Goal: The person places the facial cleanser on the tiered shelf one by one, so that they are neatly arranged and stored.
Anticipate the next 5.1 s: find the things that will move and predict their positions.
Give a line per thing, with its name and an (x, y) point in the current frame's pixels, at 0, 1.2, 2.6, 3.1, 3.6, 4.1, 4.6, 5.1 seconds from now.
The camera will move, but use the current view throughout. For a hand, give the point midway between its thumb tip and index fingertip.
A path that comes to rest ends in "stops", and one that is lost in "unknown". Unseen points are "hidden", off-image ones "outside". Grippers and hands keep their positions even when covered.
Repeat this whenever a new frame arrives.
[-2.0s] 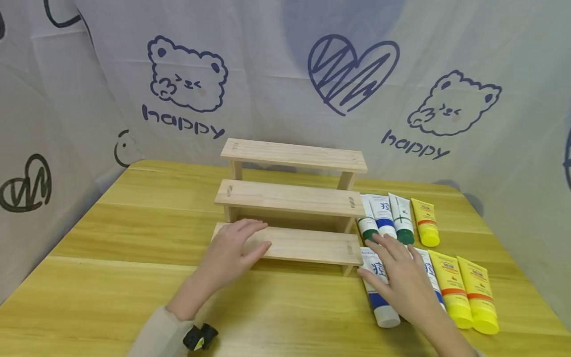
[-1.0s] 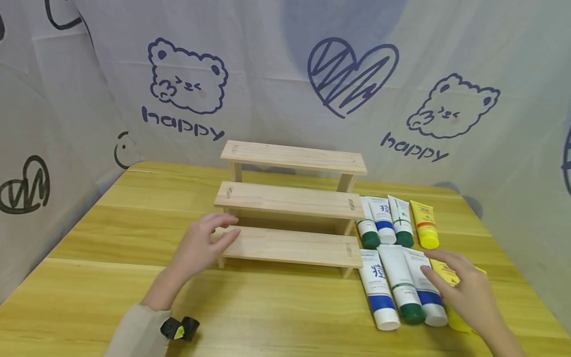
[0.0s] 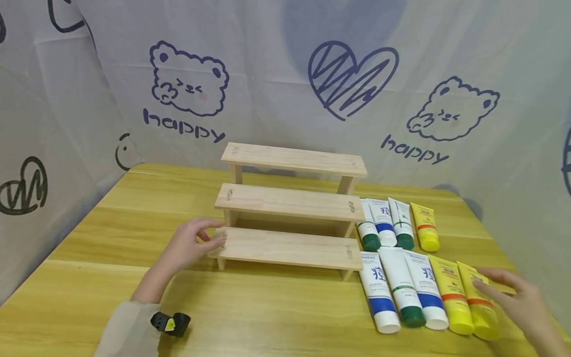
yellow cleanser tube: (480, 300) (478, 300) (475, 235) (449, 212) (416, 194) (383, 171) (355, 150) (331, 130)
right hand: (463, 269) (458, 286) (463, 227) (441, 202) (412, 184) (381, 167) (352, 150) (326, 132)

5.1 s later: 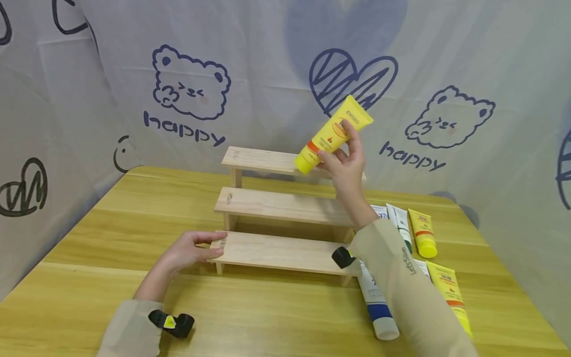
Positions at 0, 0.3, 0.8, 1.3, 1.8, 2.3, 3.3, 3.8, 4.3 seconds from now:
yellow cleanser tube: (333, 135) (317, 128) (295, 128) (292, 126) (262, 122) (257, 122) stops
right hand: (326, 137) (312, 132) (303, 130) (293, 147) (270, 146) (266, 147) (304, 165) (320, 183) (342, 202)

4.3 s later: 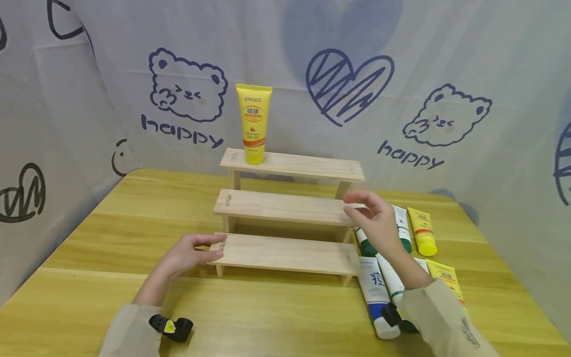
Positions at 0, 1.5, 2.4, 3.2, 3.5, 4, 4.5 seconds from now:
yellow cleanser tube: (448, 282) (448, 282) (448, 282) (447, 299) (454, 291) (454, 273) (446, 252)
right hand: (340, 201) (421, 257) (442, 275) (433, 282) (438, 272) (439, 253) (431, 233)

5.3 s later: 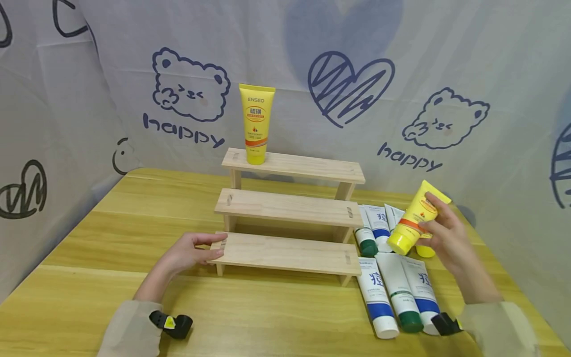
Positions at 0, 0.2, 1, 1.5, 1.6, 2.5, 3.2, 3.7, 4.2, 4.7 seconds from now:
yellow cleanser tube: (418, 217) (411, 209) (382, 176) (363, 156) (360, 150) (319, 131) (296, 127) stops
right hand: (412, 204) (405, 197) (381, 171) (363, 154) (358, 149) (326, 128) (302, 125) (302, 130) (307, 145) (323, 162)

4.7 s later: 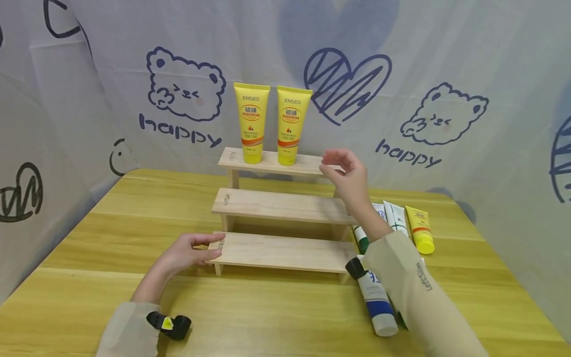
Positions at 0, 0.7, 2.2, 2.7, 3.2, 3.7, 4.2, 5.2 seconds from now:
white and blue cleanser tube: (421, 285) (421, 285) (421, 285) (421, 285) (421, 285) (420, 294) (425, 288) (420, 247)
right hand: (320, 160) (345, 187) (403, 244) (411, 257) (413, 270) (410, 273) (416, 268) (415, 228)

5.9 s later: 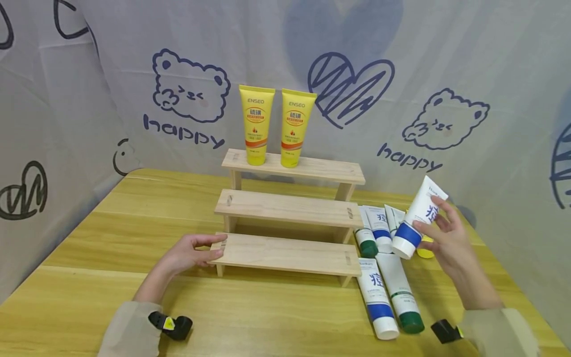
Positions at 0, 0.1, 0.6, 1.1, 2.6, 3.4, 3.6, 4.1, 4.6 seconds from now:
white and blue cleanser tube: (419, 217) (417, 211) (402, 187) (387, 160) (330, 132) stops
right hand: (413, 206) (412, 201) (402, 181) (387, 158) (326, 136) (338, 154) (340, 159) (349, 175) (364, 192)

